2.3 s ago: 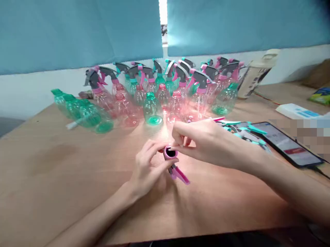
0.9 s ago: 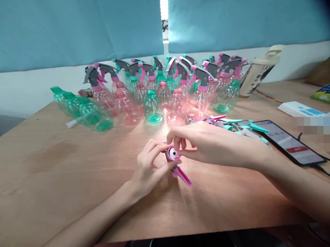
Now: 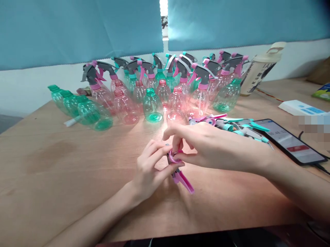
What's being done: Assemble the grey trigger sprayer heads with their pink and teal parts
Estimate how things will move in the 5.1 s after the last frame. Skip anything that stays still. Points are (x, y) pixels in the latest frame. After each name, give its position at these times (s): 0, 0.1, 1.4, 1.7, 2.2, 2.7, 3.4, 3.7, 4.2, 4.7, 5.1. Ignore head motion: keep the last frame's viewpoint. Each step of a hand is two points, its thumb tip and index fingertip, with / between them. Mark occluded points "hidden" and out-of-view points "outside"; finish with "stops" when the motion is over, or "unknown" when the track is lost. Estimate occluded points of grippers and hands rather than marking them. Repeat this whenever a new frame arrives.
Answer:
grey and pink trigger sprayer head: (178, 170) (178, 171) (177, 169) (174, 162) (182, 159) (236, 120) hidden hidden hidden hidden hidden
pile of grey, pink and teal sprayer heads: (235, 128) (235, 128) (235, 128) (235, 128) (235, 128) (265, 141) (232, 133) (224, 136) (225, 136) (231, 137) (228, 135)
left hand: (182, 163)/(179, 155) (182, 163)/(179, 151) (176, 161)/(177, 156) (173, 154)/(171, 145) (181, 158)/(180, 149) (239, 113)/(230, 106) (218, 126)/(212, 112) (203, 131)/(198, 118) (217, 136)/(211, 120) (221, 147)/(215, 125) (221, 138)/(221, 124)
right hand: (179, 155)/(171, 149) (183, 155)/(176, 150) (193, 161)/(184, 167) (171, 145)/(175, 150) (229, 146)/(225, 138) (299, 160)/(286, 143) (229, 132)/(225, 114) (231, 135)/(225, 119) (224, 121)/(226, 110) (231, 146)/(227, 121) (221, 142)/(219, 121)

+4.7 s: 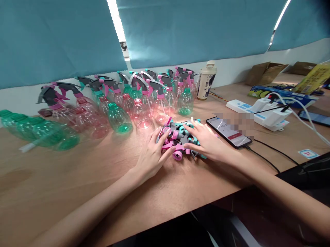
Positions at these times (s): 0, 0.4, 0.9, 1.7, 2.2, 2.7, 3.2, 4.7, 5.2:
grey and pink trigger sprayer head: hidden hidden (178, 151) (178, 154) (177, 155) (175, 159) (156, 159) (147, 164) (151, 167)
grey and pink trigger sprayer head: hidden hidden (158, 141) (147, 149) (156, 140) stops
pile of grey, pink and teal sprayer heads: (181, 139) (183, 136) (185, 135) (189, 135) stops
small white gasket: hidden hidden hidden hidden hidden (176, 158) (155, 160) (151, 165) (152, 165)
left hand: (175, 148)/(171, 130) (177, 140)/(178, 128) (147, 147)/(151, 142) (149, 160)/(147, 146) (160, 153)/(158, 138) (156, 170)/(158, 156) (159, 168)/(160, 156) (152, 170)/(154, 160) (156, 173)/(160, 166)
right hand: (183, 146)/(182, 125) (178, 144)/(178, 126) (181, 142)/(175, 132) (168, 161)/(166, 162) (176, 160)/(174, 156) (176, 163)/(176, 155) (158, 166)/(161, 160) (152, 165)/(146, 155) (154, 167)/(139, 159)

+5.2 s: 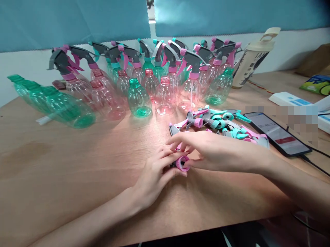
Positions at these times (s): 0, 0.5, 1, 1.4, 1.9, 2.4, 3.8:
grey and pink trigger sprayer head: (180, 162) (178, 158) (181, 161) (183, 165) (181, 163) (186, 167) (178, 152)
left hand: (184, 170)/(190, 162) (178, 162)/(186, 152) (184, 168)/(188, 161) (186, 172)/(186, 169) (182, 169)/(187, 165) (188, 176)/(194, 171) (180, 162)/(183, 148)
right hand: (186, 163)/(167, 150) (180, 161)/(170, 144) (188, 164)/(181, 150) (197, 162)/(182, 167) (188, 163)/(175, 158) (194, 168)/(180, 165) (190, 155)/(189, 151)

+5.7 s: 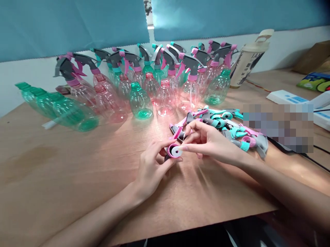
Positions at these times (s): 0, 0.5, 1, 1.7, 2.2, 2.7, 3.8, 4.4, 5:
grey and pink trigger sprayer head: (173, 149) (173, 150) (173, 153) (175, 155) (174, 156) (174, 152) (171, 156) (141, 147) (107, 151)
small white gasket: (176, 152) (176, 152) (176, 154) (178, 155) (177, 154) (176, 153) hidden (141, 147) hidden
left hand: (180, 158)/(178, 144) (181, 159)/(179, 146) (178, 160)/(180, 148) (180, 160)/(183, 148) (182, 161)/(183, 153) (181, 157)/(180, 149) (179, 161)/(179, 155) (147, 153)/(145, 139) (147, 155)/(144, 140)
right hand: (182, 149)/(187, 138) (185, 151)/(185, 143) (185, 157)/(180, 143) (185, 155)/(177, 135) (182, 159)/(178, 146) (184, 158)/(180, 144) (178, 158)/(176, 155) (185, 158)/(181, 154) (214, 150)/(210, 146)

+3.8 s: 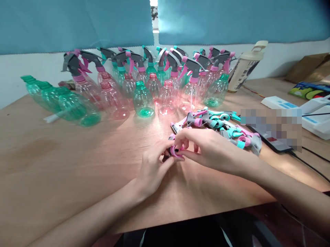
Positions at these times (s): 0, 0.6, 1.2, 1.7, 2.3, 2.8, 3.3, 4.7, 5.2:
grey and pink trigger sprayer head: (172, 151) (144, 141) (111, 144) (120, 144) stops
grey and pink trigger sprayer head: (177, 128) (177, 128) (177, 128) (185, 130) (174, 147) (167, 145) (167, 146) (173, 146) (168, 143)
left hand: (179, 155)/(179, 150) (149, 147)/(148, 134) (149, 149)/(146, 135) (189, 135)/(187, 132) (173, 155)/(179, 145) (170, 152)/(173, 143) (171, 152)/(175, 143) (176, 155)/(181, 151) (171, 151)/(177, 143)
right hand: (179, 152)/(178, 149) (186, 151)/(182, 148) (212, 145)/(209, 142) (215, 153)/(205, 147) (183, 140)/(182, 141) (175, 147)/(172, 132) (172, 146)/(170, 137) (182, 152)/(174, 137) (171, 150)/(174, 137)

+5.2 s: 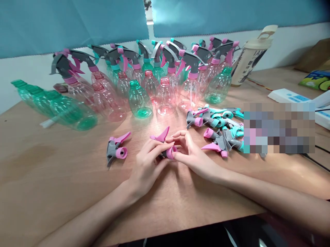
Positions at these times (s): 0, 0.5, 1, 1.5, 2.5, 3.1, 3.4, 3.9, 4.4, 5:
right hand: (170, 155)/(173, 140) (176, 152)/(179, 146) (183, 146)/(184, 147) (175, 149)/(187, 137) (178, 151)/(180, 145) (176, 153)/(177, 144) (175, 154)/(177, 139) (174, 154)/(179, 139) (176, 153)/(178, 138) (178, 157)/(177, 164)

